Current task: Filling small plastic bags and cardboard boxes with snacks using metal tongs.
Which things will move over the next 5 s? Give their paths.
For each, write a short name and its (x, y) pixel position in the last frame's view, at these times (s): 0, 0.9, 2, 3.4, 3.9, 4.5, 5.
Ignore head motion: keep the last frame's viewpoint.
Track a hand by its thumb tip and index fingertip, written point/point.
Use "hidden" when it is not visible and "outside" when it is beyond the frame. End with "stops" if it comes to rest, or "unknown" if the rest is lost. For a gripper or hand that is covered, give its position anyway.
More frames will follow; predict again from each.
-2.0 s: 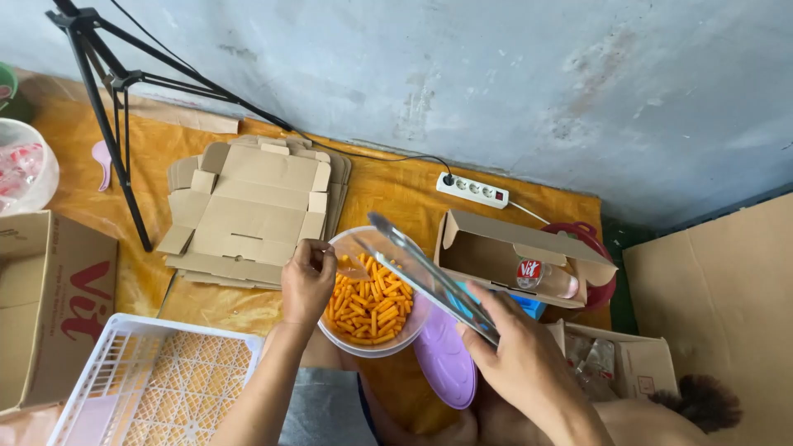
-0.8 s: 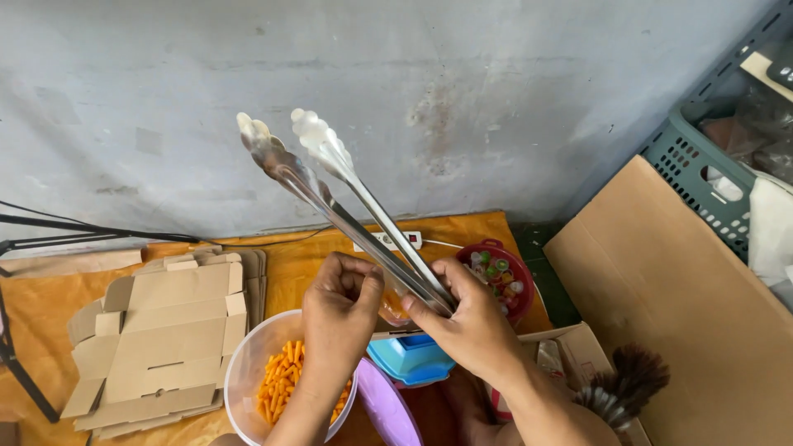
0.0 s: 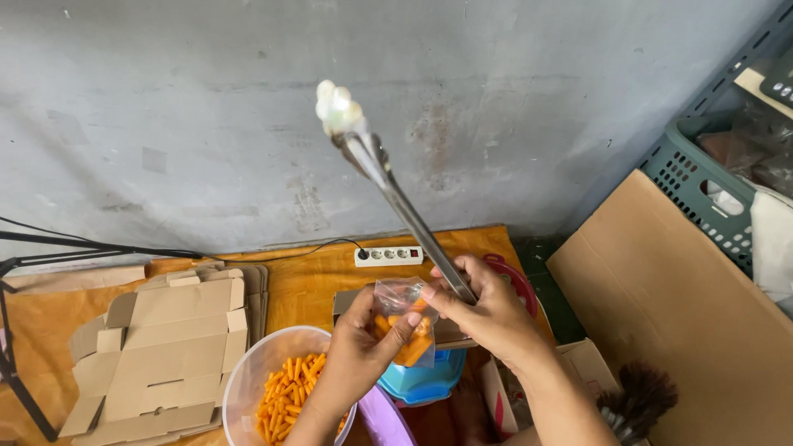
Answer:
metal tongs: (396, 198) (374, 211) (365, 220) (324, 253) (266, 310) (328, 401) (314, 389)
small clear plastic snack bag: (404, 322) (394, 324) (391, 324) (355, 331) (281, 362) (212, 364) (239, 379)
left hand: (417, 318)/(414, 290) (404, 321)/(400, 305) (402, 335)/(394, 303) (358, 324)/(351, 307) (254, 360)/(260, 356) (194, 378)/(192, 380) (230, 383)/(232, 390)
right hand: (424, 289)/(432, 281) (412, 294)/(415, 289) (415, 304)/(421, 284) (378, 325)/(384, 294) (334, 367)/(348, 333) (364, 426)/(379, 409) (321, 410)/(341, 398)

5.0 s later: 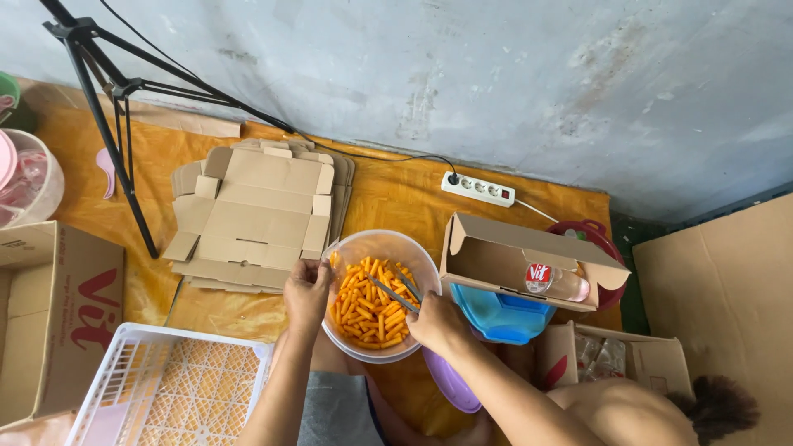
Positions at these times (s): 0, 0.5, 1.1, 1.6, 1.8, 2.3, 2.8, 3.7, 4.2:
metal tongs: (403, 295) (394, 289) (410, 292) (426, 282) (420, 283) (415, 300) (412, 306) (417, 294) (419, 297)
small clear plastic snack bag: (332, 261) (338, 261) (343, 267) (356, 255) (363, 260) (358, 268) (356, 268) (356, 261) (365, 266)
left hand: (324, 263)/(324, 269) (331, 266)/(329, 271) (330, 273)/(333, 272) (336, 268)/(341, 272) (346, 274)/(350, 274) (344, 269)/(351, 272) (345, 267)/(348, 271) (343, 262)/(346, 266) (351, 264)/(355, 259)
right hand: (409, 316)/(424, 311) (403, 313)/(410, 305) (433, 318)/(430, 300) (455, 324)/(453, 307) (447, 327)/(445, 308) (445, 341)/(444, 323) (441, 345)/(442, 320) (452, 339)/(455, 304) (453, 338)/(454, 307)

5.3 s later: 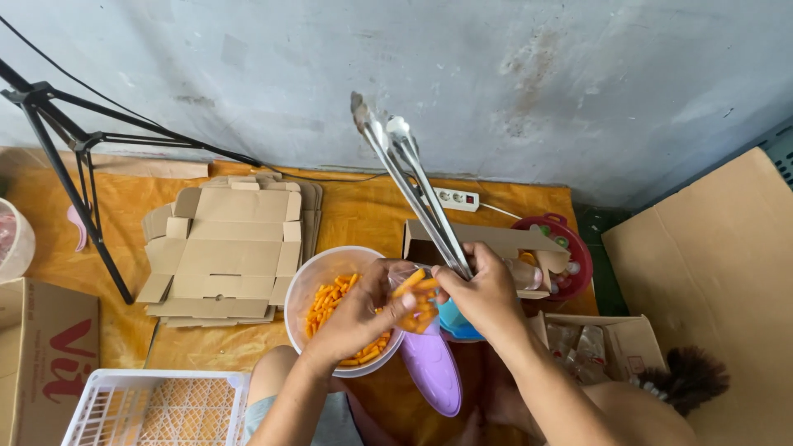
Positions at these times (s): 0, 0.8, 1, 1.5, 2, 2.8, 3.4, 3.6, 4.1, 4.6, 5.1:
metal tongs: (418, 192) (410, 194) (409, 187) (414, 185) (403, 212) (410, 193) (377, 214) (361, 229) (362, 278) (376, 312) (367, 306)
small clear plastic snack bag: (415, 297) (413, 294) (416, 291) (416, 295) (411, 308) (407, 290) (391, 293) (377, 299) (313, 292) (320, 294) (324, 294)
left hand: (416, 296)/(416, 267) (414, 297)/(423, 269) (419, 301)/(425, 271) (411, 314)/(411, 276) (413, 300)/(420, 286) (405, 299)/(397, 274) (393, 286)/(389, 275) (375, 305)/(374, 289) (291, 287)/(298, 284) (299, 289)/(303, 285) (308, 290)/(304, 289)
right hand: (430, 273)/(437, 262) (438, 275)/(442, 265) (434, 270)/(444, 266) (436, 266)/(444, 264) (427, 278)/(439, 261) (434, 277)/(443, 266) (411, 289)/(422, 264) (400, 300)/(405, 272) (383, 317)/(411, 296) (399, 335)/(409, 318) (387, 328)/(395, 317)

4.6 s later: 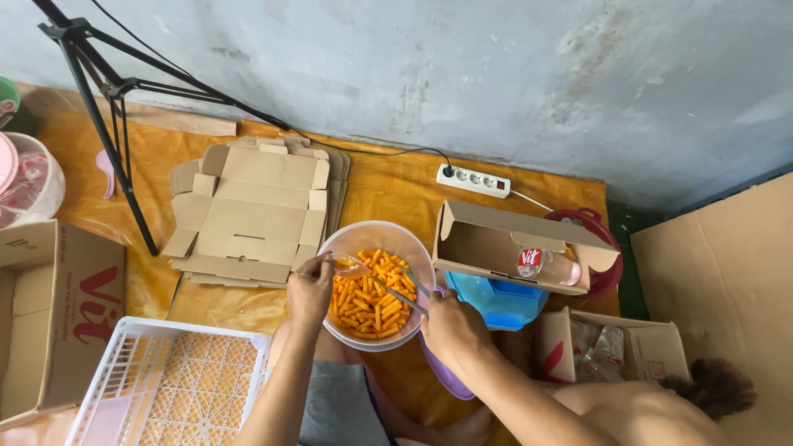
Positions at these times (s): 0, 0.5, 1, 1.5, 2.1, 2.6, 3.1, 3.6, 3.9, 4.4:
metal tongs: (403, 290) (393, 283) (408, 281) (416, 275) (401, 290) (404, 293) (407, 287) (422, 288) (413, 303) (401, 302)
left hand: (327, 259)/(330, 255) (336, 261)/(331, 259) (340, 261)/(335, 265) (332, 260)/(332, 266) (330, 258)/(331, 264) (331, 256)/(333, 263) (334, 257)/(334, 265) stops
right hand: (425, 315)/(436, 300) (412, 307)/(420, 297) (428, 308)/(434, 293) (445, 309)/(450, 285) (429, 322)/(430, 296) (433, 326)/(435, 301) (436, 318)/(437, 291) (452, 325)/(461, 296) (440, 329)/(446, 315) (424, 324)/(428, 309)

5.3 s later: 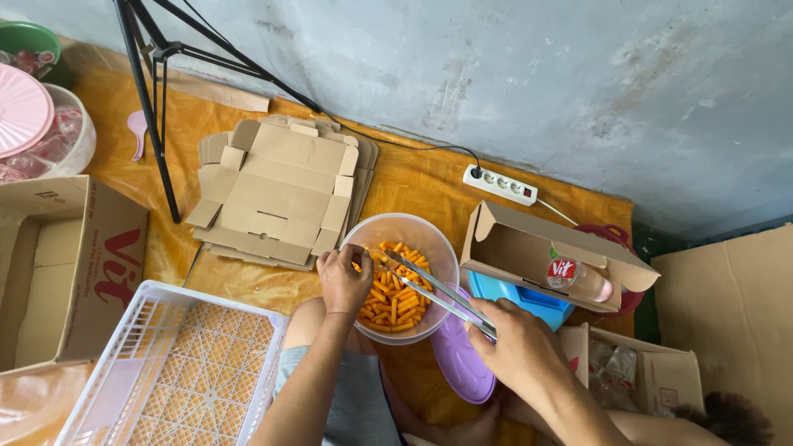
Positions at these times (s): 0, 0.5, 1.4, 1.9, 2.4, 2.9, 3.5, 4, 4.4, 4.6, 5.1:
metal tongs: (440, 294) (436, 286) (439, 304) (419, 304) (445, 306) (449, 298) (436, 287) (434, 283) (445, 287) (458, 283) (461, 282)
small clear plastic snack bag: (377, 263) (378, 262) (377, 262) (377, 262) (376, 260) (377, 262) (376, 259) (382, 258) (383, 254) (383, 254) (393, 251)
left hand: (363, 255)/(361, 258) (364, 253)/(362, 259) (361, 254)/(358, 258) (362, 255)/(358, 256) (360, 255)/(359, 256) (361, 254)/(359, 256) (359, 252)/(360, 254) (365, 252)/(364, 253) (366, 247)/(366, 251) (366, 248)/(366, 250) (381, 241)/(379, 244)
right hand: (467, 326)/(471, 298) (466, 321)/(471, 292) (463, 332)/(470, 310) (442, 331)/(447, 317) (471, 333)/(473, 313) (483, 332)/(485, 303) (468, 326)/(471, 299) (467, 322)/(471, 294) (476, 324)/(482, 296) (490, 325)/(497, 294) (490, 325)/(496, 295)

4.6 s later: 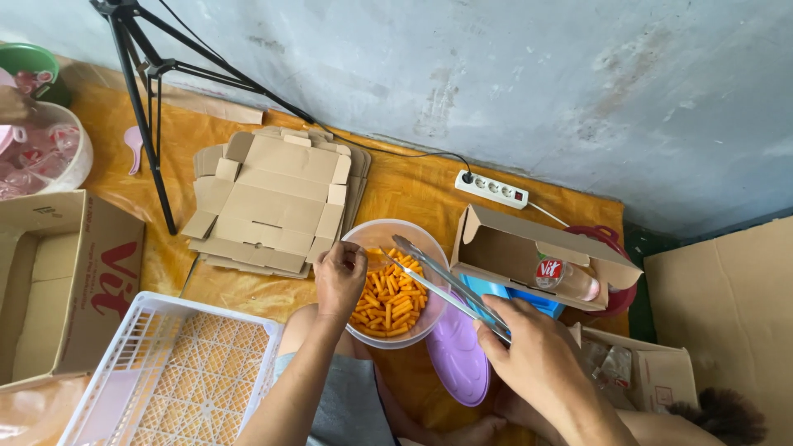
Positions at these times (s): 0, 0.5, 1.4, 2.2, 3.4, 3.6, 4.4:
metal tongs: (447, 286) (450, 285) (466, 214) (566, 169) (569, 181) (577, 178) (627, 159)
small clear plastic snack bag: (375, 260) (389, 256) (501, 286) (582, 304) (581, 299) (584, 301) (546, 269)
left hand: (359, 255)/(359, 257) (372, 247)/(371, 250) (462, 274)/(460, 277) (516, 278)/(516, 270) (512, 266)/(507, 262) (512, 269)/(513, 267) (474, 257)/(468, 263)
right hand: (479, 326)/(486, 296) (479, 326)/(485, 297) (491, 290)/(503, 271) (558, 264)/(561, 263) (561, 277)/(576, 269) (569, 275)/(583, 268) (601, 271)/(616, 257)

